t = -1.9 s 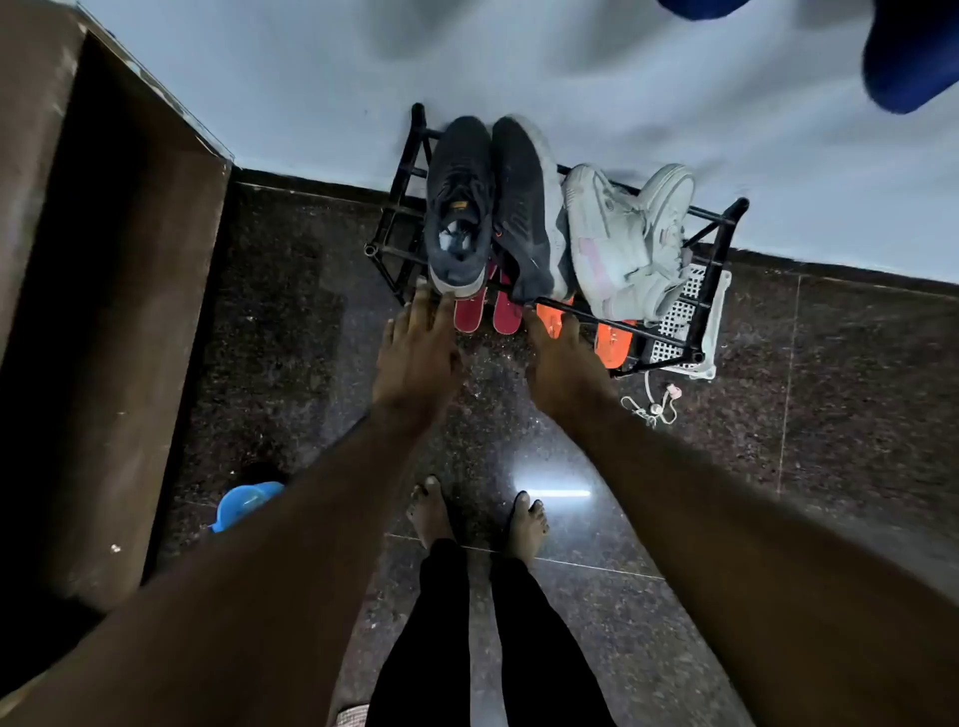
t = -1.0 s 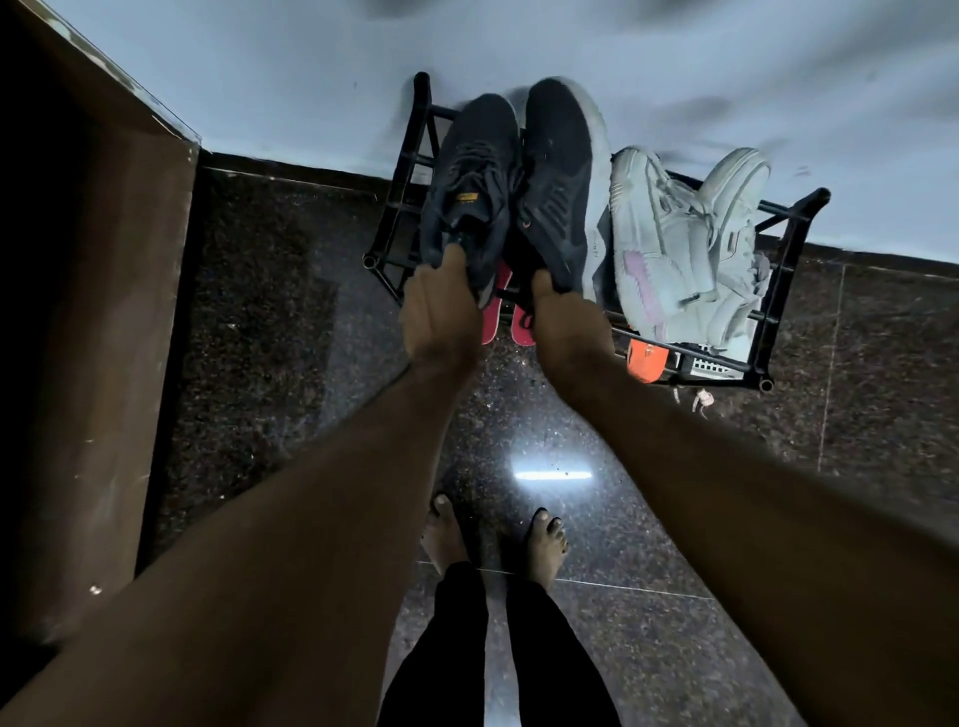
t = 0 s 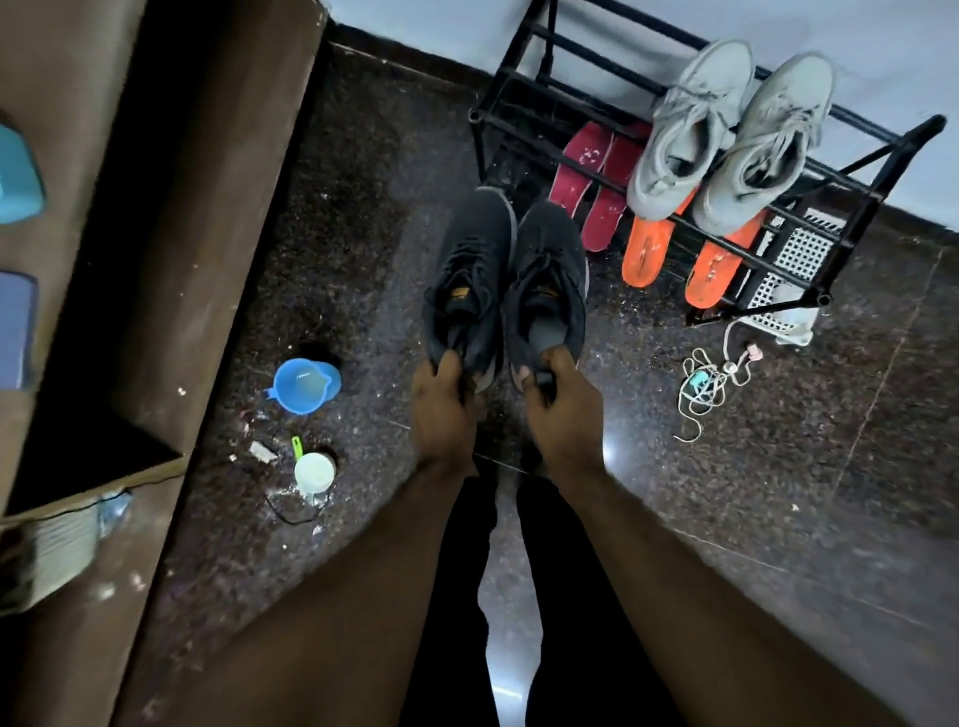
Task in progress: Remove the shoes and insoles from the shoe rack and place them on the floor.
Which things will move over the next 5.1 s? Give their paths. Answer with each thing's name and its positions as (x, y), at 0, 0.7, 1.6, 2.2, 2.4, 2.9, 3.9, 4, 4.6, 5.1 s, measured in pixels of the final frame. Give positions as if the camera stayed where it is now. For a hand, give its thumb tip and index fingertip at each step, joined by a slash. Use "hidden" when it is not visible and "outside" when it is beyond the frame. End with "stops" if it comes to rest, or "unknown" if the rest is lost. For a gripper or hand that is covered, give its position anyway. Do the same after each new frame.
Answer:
dark gray sneaker: (468, 285) (462, 329) (475, 337) stops
dark gray sneaker: (547, 292) (509, 339) (523, 349) (532, 354) stops
white sneaker: (689, 130) (689, 130) (689, 130) (699, 115) (693, 116) (650, 219) (581, 371) (579, 364) (571, 372) (571, 372)
white sneaker: (764, 144) (764, 144) (764, 144) (787, 135) (781, 133) (745, 234) (627, 379) (621, 371) (608, 380) (608, 380)
left hand: (462, 385)/(461, 377) (470, 384)/(458, 379) (569, 307)/(573, 290) (680, 212)/(690, 145) (677, 213)/(678, 162) (620, 313)/(625, 298) (563, 416)/(567, 407) (563, 411)/(569, 401) (591, 336)/(584, 331) (592, 296)/(584, 289)
right hand: (528, 370)/(542, 372) (501, 395)/(509, 391) (589, 344)/(596, 329) (717, 219)/(752, 170) (701, 221)/(736, 178) (692, 310)/(701, 292) (605, 420)/(600, 424) (603, 410)/(600, 416) (598, 355)/(601, 355) (592, 310)/(601, 305)

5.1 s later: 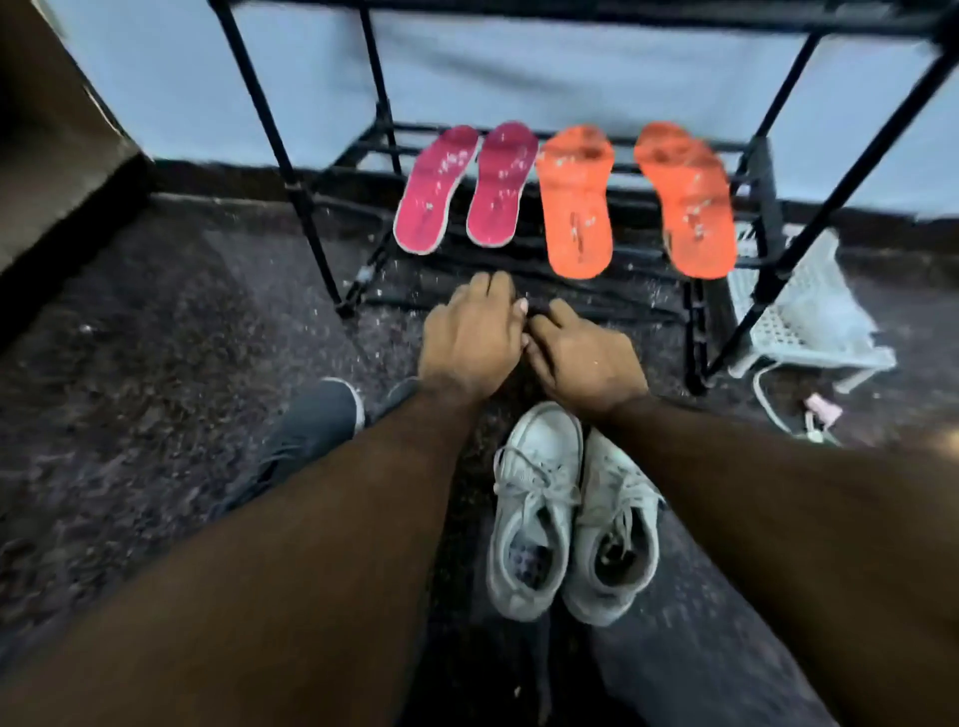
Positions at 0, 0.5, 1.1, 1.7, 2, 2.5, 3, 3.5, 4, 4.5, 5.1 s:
pink insole: (435, 189) (435, 189) (435, 189) (435, 189) (435, 189) (437, 200) (430, 243) (427, 231) (425, 252) (443, 388) (562, 704)
pink insole: (501, 184) (501, 184) (501, 184) (501, 184) (501, 184) (494, 215) (483, 266) (482, 265) (479, 277) (517, 405) outside
left hand: (515, 306)/(498, 306) (571, 581)/(527, 537) (608, 647)/(524, 576) (481, 394)/(453, 349) (465, 300)/(424, 232) (437, 238)/(430, 241) (435, 291)/(408, 308) (434, 263)/(432, 280) (433, 298)/(435, 297) (446, 430)/(391, 394) outside
right hand: (523, 341)/(538, 337) (635, 584)/(651, 540) (726, 661)/(732, 584) (549, 430)/(561, 400) (498, 334)/(504, 312) (489, 303)/(494, 275) (472, 364)/(478, 329) (482, 362)/(483, 339) (491, 376)/(487, 354) (523, 501)/(516, 459) outside

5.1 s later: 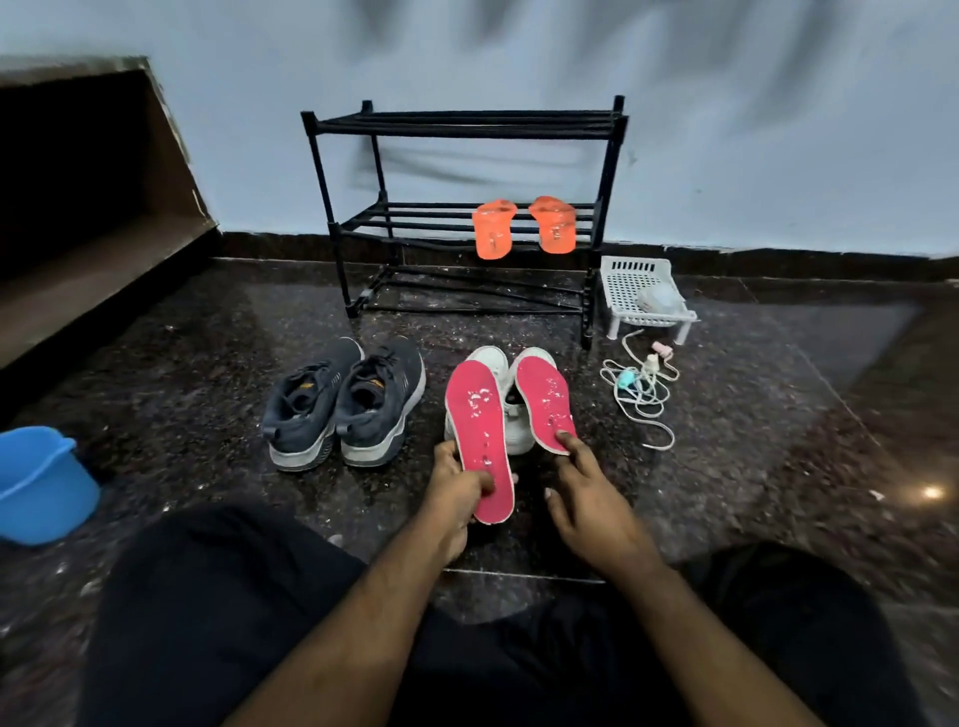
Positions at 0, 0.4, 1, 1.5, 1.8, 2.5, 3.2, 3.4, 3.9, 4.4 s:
pink insole: (479, 439) (484, 512) (471, 526) (475, 522) (474, 525) (473, 539) (476, 528) (476, 525) (455, 494) (457, 492)
pink insole: (545, 402) (596, 472) (566, 515) (531, 517) (529, 518) (526, 533) (526, 521) (525, 519) (506, 504) (506, 503)
left hand: (489, 493)/(475, 453) (482, 560)/(483, 537) (469, 527)/(447, 515) (444, 504)/(447, 498) (467, 477)/(445, 464) (485, 426)/(469, 405) (514, 507)/(446, 464) (500, 521)/(438, 468) (480, 495)/(427, 458) (495, 463)/(451, 433)
right hand: (544, 491)/(547, 460) (563, 526)/(579, 517) (577, 518)/(589, 505) (532, 502)/(565, 490) (542, 470)/(563, 455) (515, 429)/(526, 418) (527, 504)/(572, 471) (539, 511)/(563, 485) (523, 493)/(535, 473) (534, 468)/(544, 447)

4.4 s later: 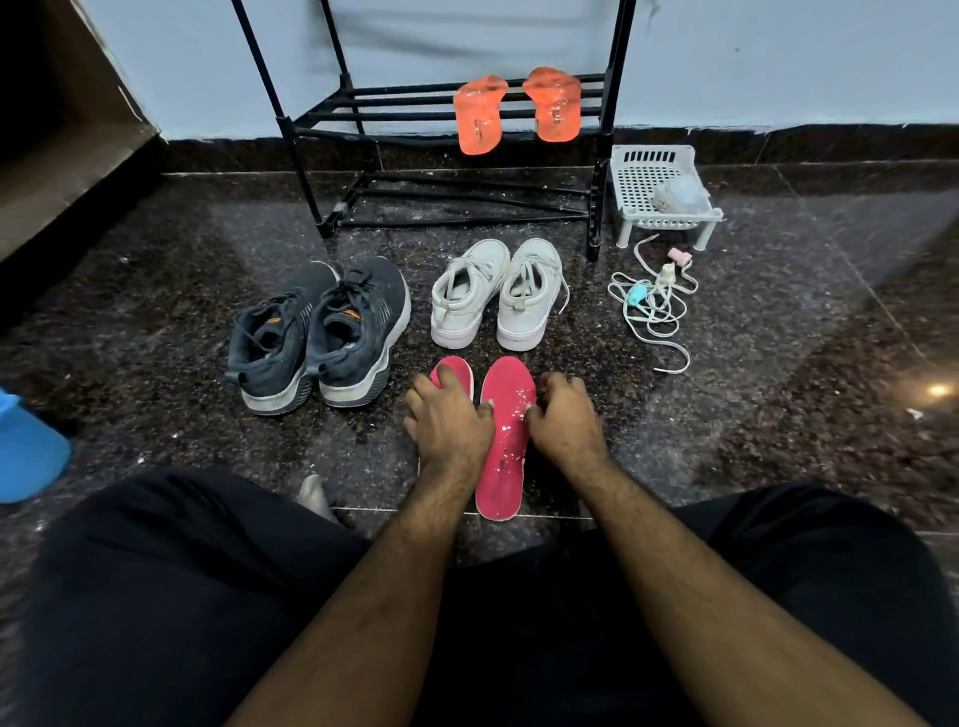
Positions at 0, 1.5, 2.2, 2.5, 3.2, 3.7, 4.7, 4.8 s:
pink insole: (505, 438) (484, 442) stops
orange insole: (479, 115) (486, 139) (553, 310) (580, 395) (566, 402) (563, 395) (540, 407) (540, 407)
orange insole: (554, 103) (550, 114) (619, 312) (636, 382) (629, 408) (620, 410) (611, 425) (611, 425)
left hand: (488, 401)/(438, 369) (499, 176)/(501, 168) (565, 367)/(551, 302) (584, 451)/(575, 388) (617, 486)/(553, 430) (615, 460)/(549, 406) (638, 393)/(620, 360) (639, 381)/(621, 348)
right hand: (532, 405)/(544, 380) (566, 152)/(569, 159) (650, 356)/(640, 327) (682, 420)/(668, 401) (662, 438)/(673, 423) (644, 406)/(658, 405) (672, 343)/(680, 336) (666, 339)/(674, 332)

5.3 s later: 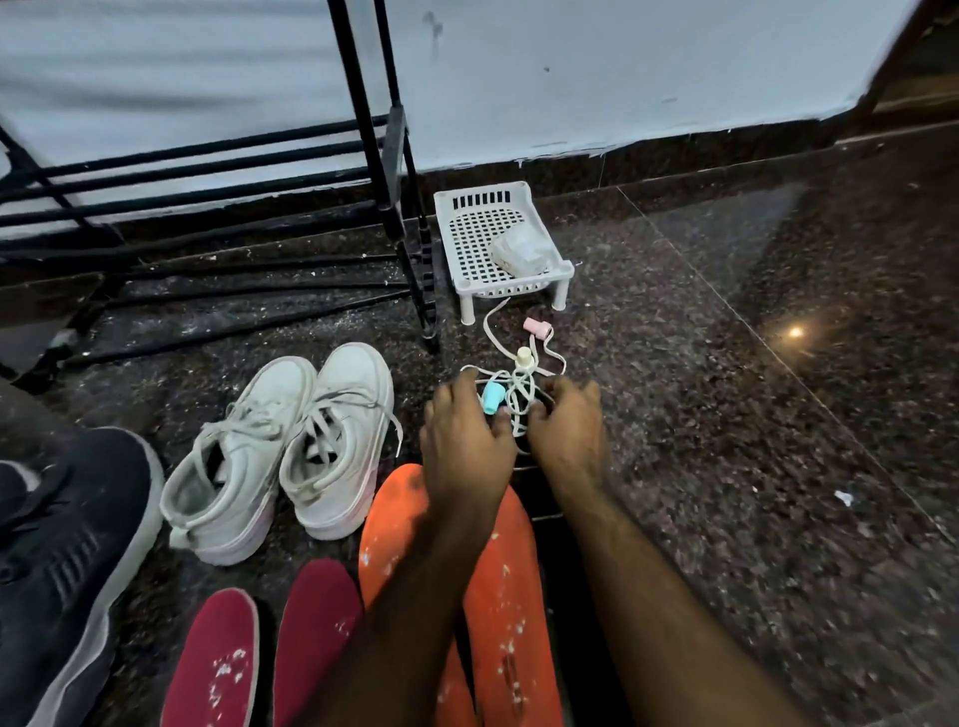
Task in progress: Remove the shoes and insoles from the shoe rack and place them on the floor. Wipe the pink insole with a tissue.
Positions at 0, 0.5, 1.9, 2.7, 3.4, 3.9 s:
white plastic basket: (501, 243) (502, 247) (668, 441) (691, 530) (656, 533) (673, 563)
plastic tissue pack: (521, 249) (521, 249) (521, 249) (521, 249) (638, 499) (627, 486)
left hand: (502, 411)/(474, 375) (503, 315)/(472, 273) (630, 538)/(619, 531) (649, 654)/(619, 618) (659, 654)/(629, 598) (648, 650)/(600, 558)
right hand: (538, 402)/(543, 387) (521, 300)/(543, 263) (693, 578)/(705, 537) (703, 681)/(734, 650) (670, 628)/(729, 555) (626, 583)/(700, 528)

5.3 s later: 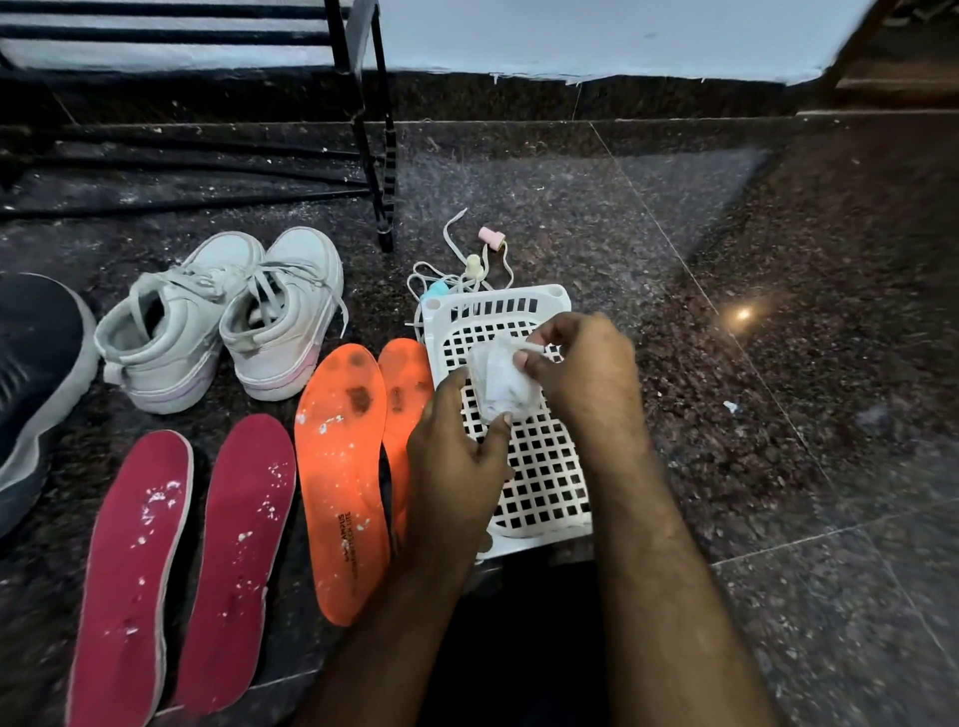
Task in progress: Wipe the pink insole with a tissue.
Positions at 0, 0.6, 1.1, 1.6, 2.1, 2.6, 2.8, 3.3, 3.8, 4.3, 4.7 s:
white plastic basket: (517, 420) (517, 420) (517, 420) (517, 420) (517, 420) (517, 420) (517, 420) (517, 420) (517, 420) (517, 420) (564, 406)
folded white tissue: hidden (424, 368) (434, 380) (441, 375) (378, 418) (192, 540) (206, 533) (245, 485) (281, 465) (381, 440) (401, 425)
left hand: (505, 414)/(476, 366) (429, 361)/(431, 364) (437, 372)/(435, 368) (430, 362)/(438, 372) (350, 411)/(366, 404) (156, 545)/(126, 545) (75, 570)/(53, 549) (164, 525)/(110, 491) (254, 526)/(227, 480) (370, 549)/(366, 459) (378, 522)/(359, 447)
right hand: (520, 351)/(534, 347) (531, 336)/(525, 335) (496, 379)/(507, 360) (494, 347)/(506, 345) (374, 399)/(399, 437) (193, 512)/(219, 523) (194, 525)/(211, 510) (258, 484)/(250, 481) (281, 470)/(284, 467) (388, 449)/(403, 433) (401, 428)/(426, 407)

